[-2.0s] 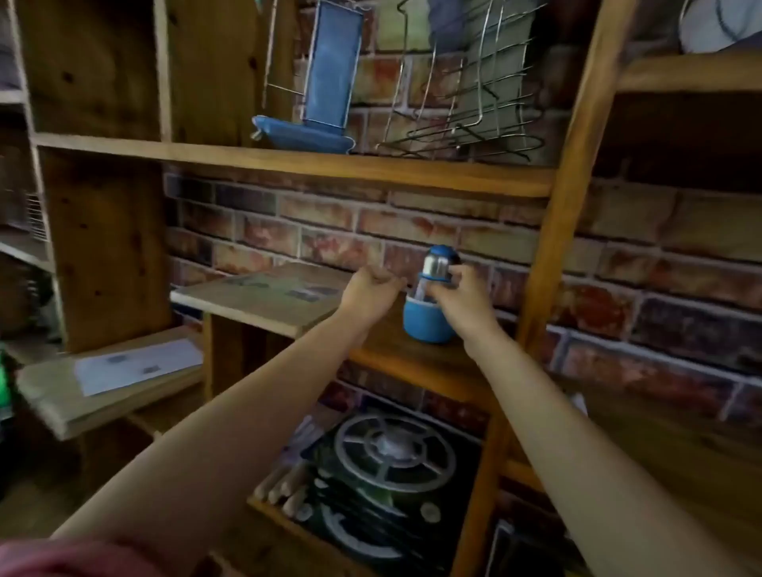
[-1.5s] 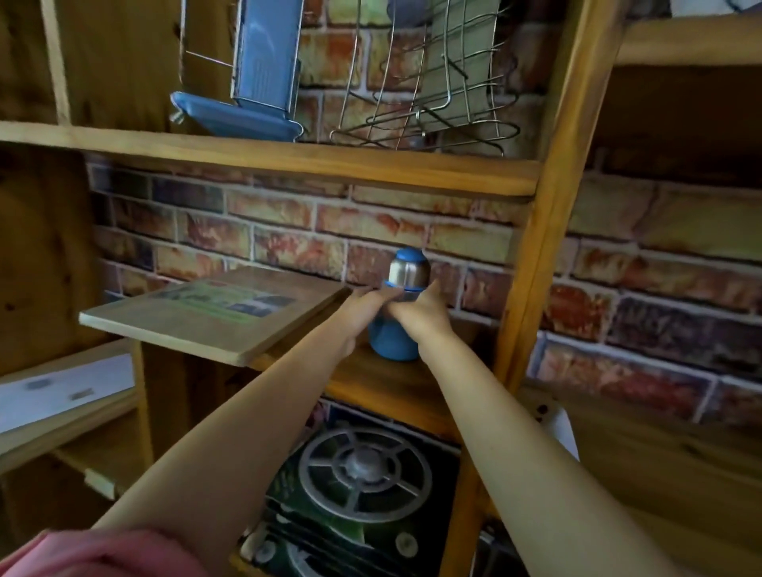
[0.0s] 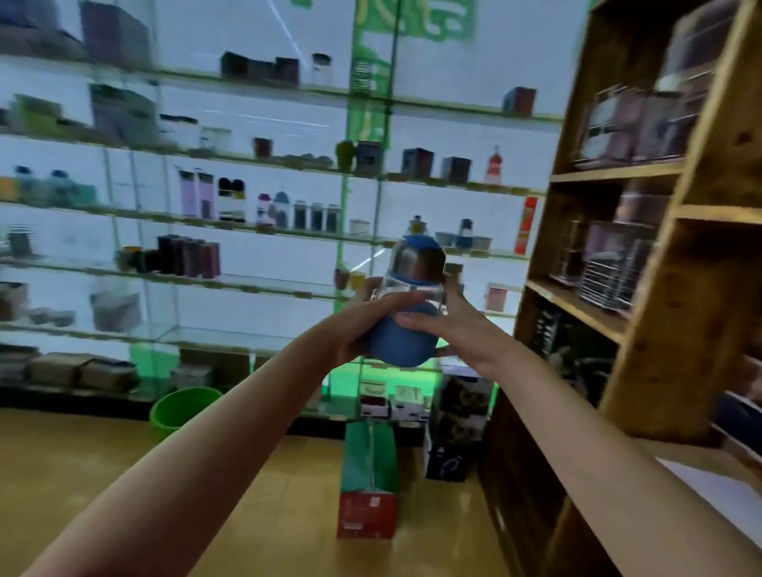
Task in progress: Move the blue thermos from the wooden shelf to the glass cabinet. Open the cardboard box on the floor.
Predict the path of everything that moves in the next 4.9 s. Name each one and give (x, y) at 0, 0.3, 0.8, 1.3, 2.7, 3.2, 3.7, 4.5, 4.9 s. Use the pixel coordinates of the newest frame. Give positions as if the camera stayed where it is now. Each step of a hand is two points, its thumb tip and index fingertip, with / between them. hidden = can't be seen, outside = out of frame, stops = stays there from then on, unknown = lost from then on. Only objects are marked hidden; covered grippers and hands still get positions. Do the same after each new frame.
blue thermos: (408, 302) (335, 293) (309, 266) (315, 258) (357, 342) (359, 341) (355, 338) stops
left hand: (419, 298)/(404, 287) (339, 278)/(333, 276) (308, 248)/(302, 245) (296, 235)/(299, 236) (346, 338)/(345, 335) (347, 337)/(345, 331) (345, 342)/(345, 339) (368, 389)/(369, 387) (374, 425)/(378, 425)
right hand: (397, 314)/(418, 278) (322, 289)/(336, 265) (299, 254)/(309, 236) (297, 243)/(305, 229) (340, 341)/(348, 330) (342, 338)/(352, 330) (340, 348)/(347, 337) (365, 392)/(375, 390) (370, 426)/(379, 426)

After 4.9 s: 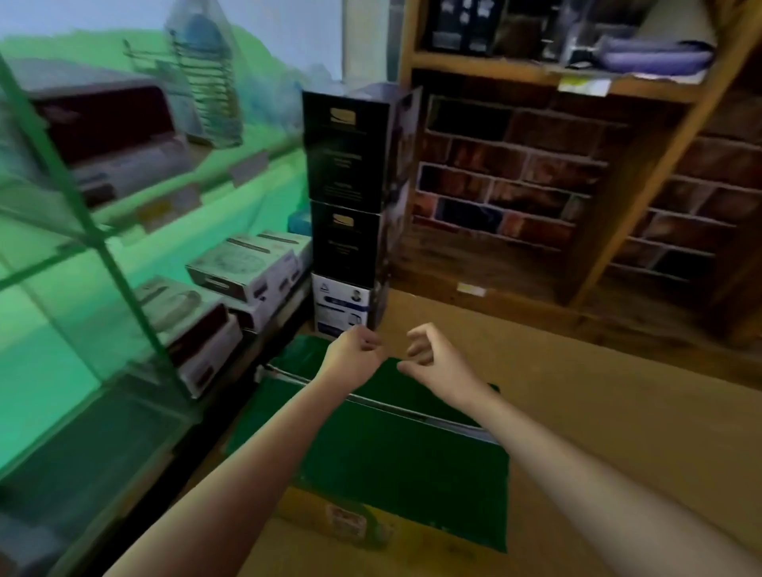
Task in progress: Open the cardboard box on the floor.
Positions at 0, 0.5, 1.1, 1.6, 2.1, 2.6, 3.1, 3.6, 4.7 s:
green-topped cardboard box: (375, 452) (375, 452) (382, 453) (399, 506) (398, 547) (397, 534) (397, 501) (400, 421) (379, 464)
left hand: (386, 347)/(381, 340) (423, 395)/(422, 388) (398, 408)/(399, 398) (385, 390)/(368, 405) (347, 556)/(343, 557) (341, 505)/(345, 515) (386, 427)/(390, 405) (413, 352)/(405, 325) (406, 427)/(418, 431)
right hand: (394, 359)/(403, 335) (433, 427)/(436, 407) (394, 423)/(397, 405) (374, 432)/(376, 409) outside/(342, 564) (353, 510)/(345, 527) (391, 441)/(380, 412) (414, 359)/(404, 323) (421, 409)/(413, 412)

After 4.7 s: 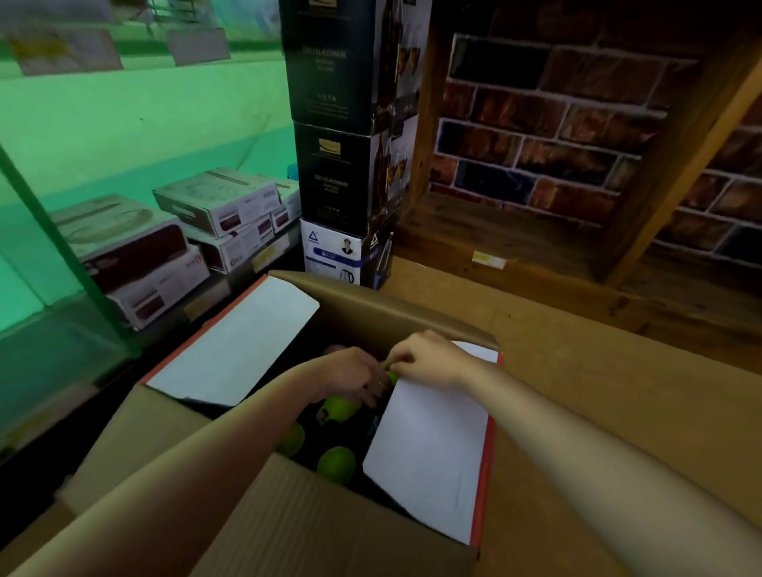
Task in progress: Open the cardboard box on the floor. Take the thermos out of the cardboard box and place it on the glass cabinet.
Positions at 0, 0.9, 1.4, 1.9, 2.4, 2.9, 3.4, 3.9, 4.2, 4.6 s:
green-topped cardboard box: (327, 422) (324, 427) (330, 434) (332, 424) (320, 400) (323, 433) stops
blue thermos: hidden (396, 436) (396, 436) (396, 436) (396, 436) (396, 436) (396, 436) (388, 445) (386, 436) (387, 408)
left hand: (370, 383)/(387, 391) (525, 438)/(500, 399) (368, 357)/(358, 364) (289, 303)/(287, 304) (191, 322)/(194, 279) (274, 322)/(281, 307) (374, 377)/(370, 355) (381, 449)/(378, 420) (387, 448)/(384, 416) (391, 428)/(394, 390)
right hand: (390, 361)/(383, 367) (524, 441)/(518, 446) (403, 371)/(394, 347) (289, 347)/(287, 329) (218, 329)/(201, 294) (301, 333)/(286, 303) (380, 376)/(374, 351) (392, 460)/(389, 413) (393, 451)/(385, 402) (382, 407)/(386, 374)

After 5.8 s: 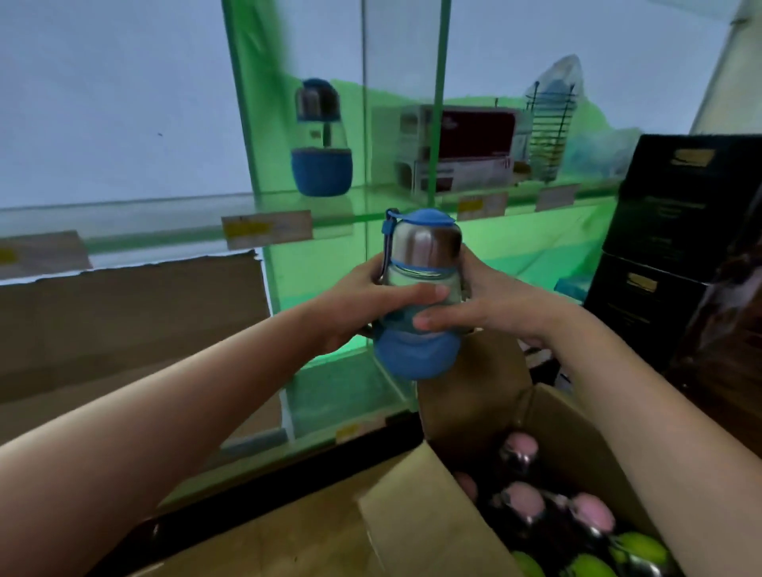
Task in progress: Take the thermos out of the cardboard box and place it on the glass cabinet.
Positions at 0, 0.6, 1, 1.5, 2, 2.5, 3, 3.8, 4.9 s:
blue thermos: (419, 295) (316, 83) (315, 128) (332, 146) stops
blue thermos: outside outside outside outside outside outside outside outside (572, 375)
left hand: (449, 300)/(440, 273) (353, 71)/(352, 52) (334, 105)/(321, 104) (355, 130)/(288, 118) (450, 196)/(383, 184) (620, 439)/(599, 410) outside/(659, 550) outside (582, 392)/(558, 341)
right hand: (414, 323)/(415, 250) (304, 120)/(327, 53) (308, 133)/(326, 90) (333, 156)/(375, 122) (408, 226)/(433, 188) (586, 470)/(602, 423) outside/(685, 566) outside (543, 398)/(566, 308)

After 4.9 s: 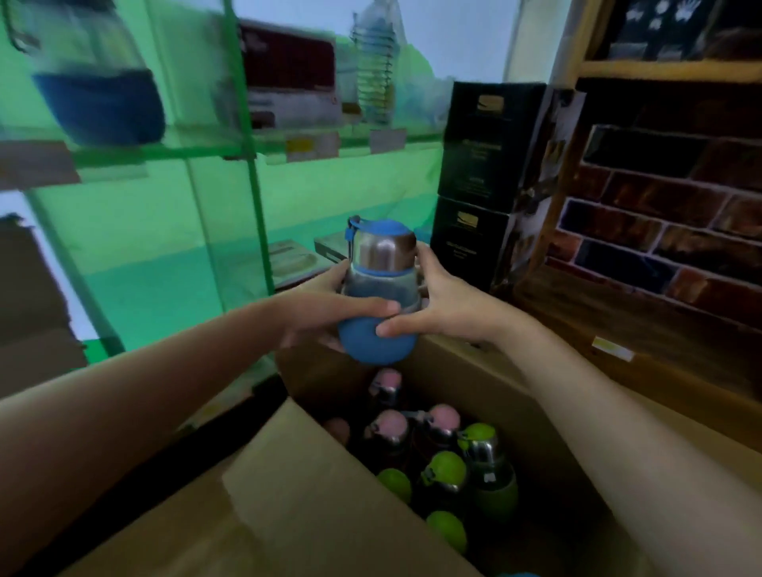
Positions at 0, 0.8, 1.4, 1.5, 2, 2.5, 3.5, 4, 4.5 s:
blue thermos: (380, 293) outside outside outside outside stops
blue thermos: outside outside outside outside outside outside outside (503, 434) (279, 201)
left hand: (403, 311)/(390, 273) outside outside outside (188, 133)/(153, 106) (427, 375)/(417, 350) (490, 509)/(481, 489) (519, 477)/(489, 384) (315, 245)/(298, 191)
right hand: (375, 326)/(392, 240) outside outside outside (200, 160)/(216, 118) (438, 389)/(443, 354) outside/(491, 538) (494, 411)/(490, 370) (304, 250)/(320, 178)

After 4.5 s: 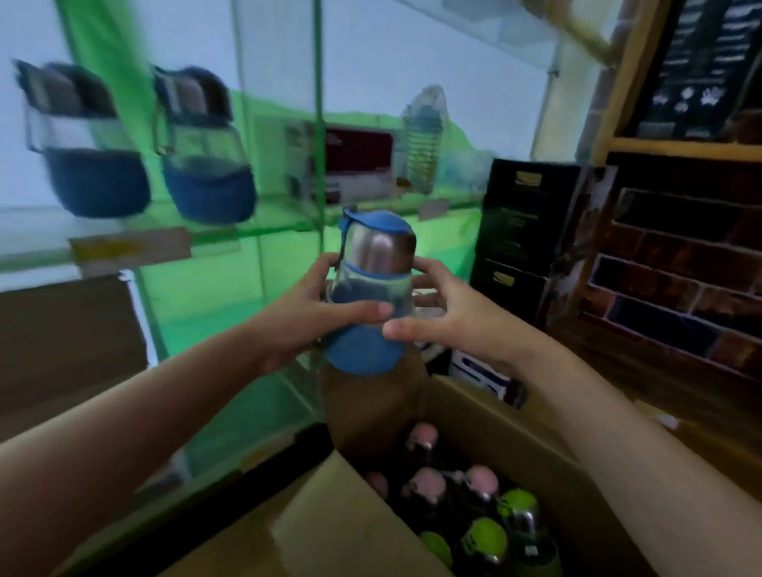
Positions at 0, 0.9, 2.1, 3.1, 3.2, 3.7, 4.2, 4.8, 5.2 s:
blue thermos: (370, 293) outside hidden hidden hidden hidden (5, 144) stops
green thermos: (527, 532) (527, 532) (527, 532) (528, 531) (530, 538) (544, 521) (413, 393) outside outside
left hand: (388, 321)/(368, 269) (37, 157)/(27, 127) (449, 379)/(428, 363) (504, 520)/(487, 487) (508, 528)/(489, 492) (522, 516)/(494, 462) (440, 397)/(418, 350) outside outside
right hand: (380, 327)/(390, 260) (55, 203)/(76, 152) (452, 401)/(455, 364) (505, 522)/(497, 478) (511, 528)/(505, 480) (522, 506)/(517, 452) (394, 363)/(417, 296) outside outside

